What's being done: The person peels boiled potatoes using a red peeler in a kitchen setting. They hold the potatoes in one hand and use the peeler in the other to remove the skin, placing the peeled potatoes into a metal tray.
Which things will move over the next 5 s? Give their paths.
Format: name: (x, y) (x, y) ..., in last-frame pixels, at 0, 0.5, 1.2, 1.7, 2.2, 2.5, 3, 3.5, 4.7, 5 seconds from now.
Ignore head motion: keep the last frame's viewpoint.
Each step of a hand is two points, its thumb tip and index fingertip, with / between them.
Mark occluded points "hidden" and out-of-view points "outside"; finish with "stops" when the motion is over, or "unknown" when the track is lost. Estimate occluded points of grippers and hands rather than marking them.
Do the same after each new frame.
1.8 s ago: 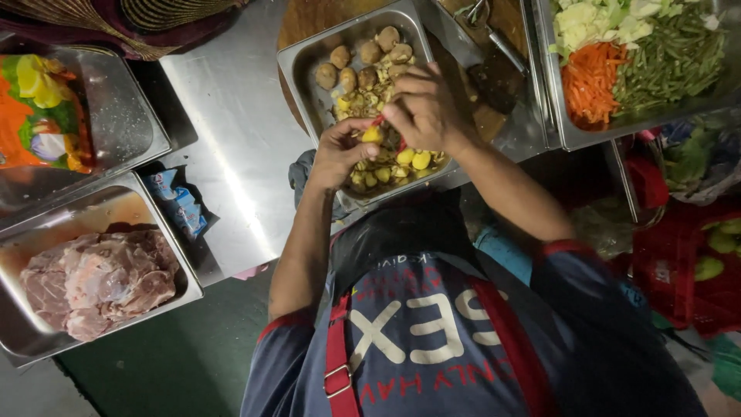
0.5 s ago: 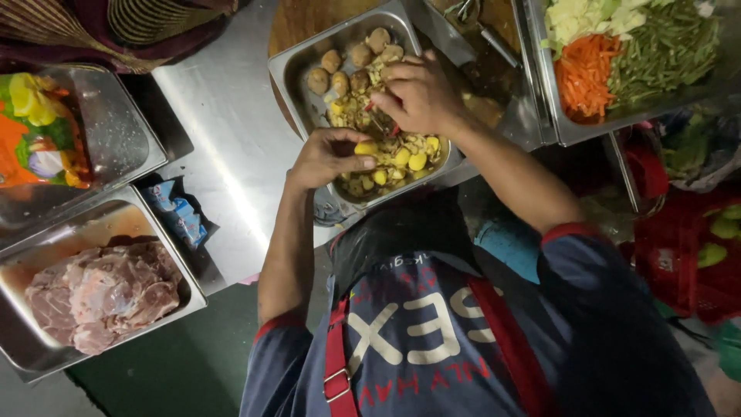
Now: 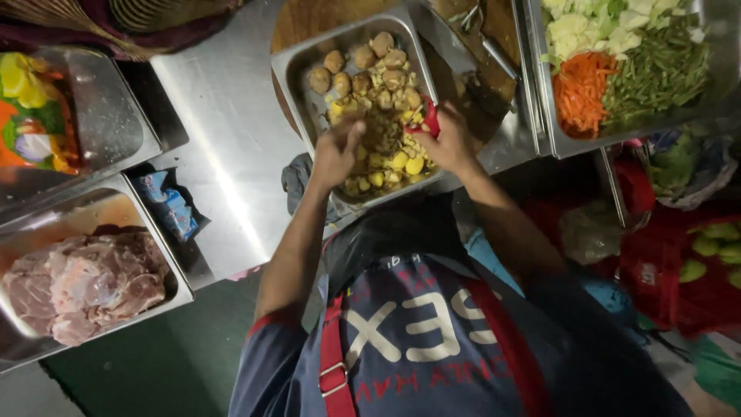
red peeler: (431, 119) (443, 126) (403, 118) (383, 127) (382, 119) (385, 123) (384, 111) (383, 110) (375, 124) (384, 121)
small brown potato: (364, 56) (370, 84) (379, 125) (368, 133) (362, 126) (368, 127) (359, 128) stops
left hand: (363, 124)/(367, 128) (357, 87)/(356, 74) (371, 136)/(369, 114) (371, 147)/(367, 120) (367, 140)/(361, 116) (365, 131)/(365, 113) (351, 126)/(352, 119) (342, 110)/(353, 131) (343, 113)/(350, 117) (346, 122)/(352, 114)
right hand: (414, 134)/(428, 124) (423, 134)/(440, 133) (414, 90)/(415, 115) (385, 106)/(389, 98) (393, 86)/(394, 86) (389, 98)/(392, 93) (395, 86)/(404, 80) (391, 80)/(398, 74) (380, 91)/(382, 96) (380, 84)/(388, 80)

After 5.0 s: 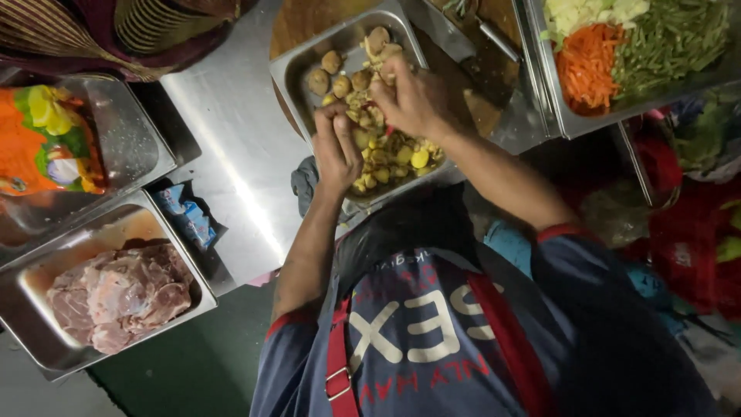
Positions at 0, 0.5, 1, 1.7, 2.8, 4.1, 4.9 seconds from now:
red peeler: (381, 117) (391, 107) (403, 97) (363, 126) (378, 131) (382, 117) (388, 115)
left hand: (340, 121)/(346, 113) (337, 114)/(345, 104) (328, 106)/(350, 99) (324, 118)/(350, 132) (344, 129)/(354, 146) (328, 121)/(336, 111) (347, 133)/(346, 117)
right hand: (373, 80)/(381, 75) (371, 79)/(375, 68) (393, 69)/(385, 87) (366, 97)/(364, 97) (367, 94)/(371, 97) (383, 86)/(392, 78) (387, 79)/(391, 78)

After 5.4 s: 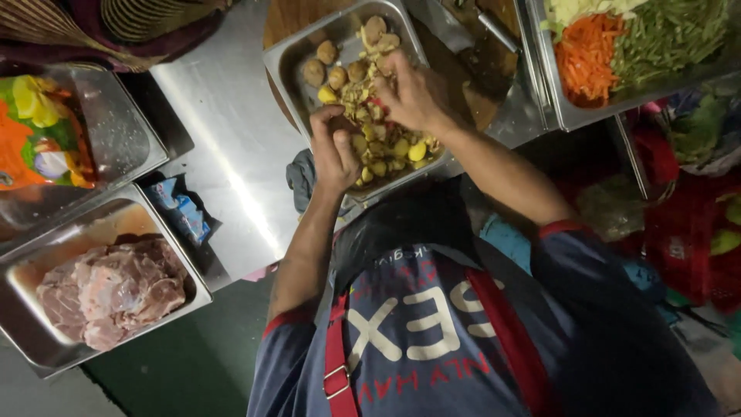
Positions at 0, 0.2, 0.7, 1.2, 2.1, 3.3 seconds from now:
red peeler: (380, 107) (376, 123) (361, 129) (369, 130) (360, 131) (368, 117)
left hand: (340, 133)/(340, 111) (334, 121)/(341, 105) (315, 106)/(337, 105) (331, 115)/(346, 103) (317, 112)/(344, 131) (340, 100)/(343, 127)
right hand: (375, 78)/(384, 71) (368, 89)/(366, 84) (363, 98)/(362, 93) (368, 109)/(363, 98) (360, 98)/(362, 92) (369, 85)/(375, 81)

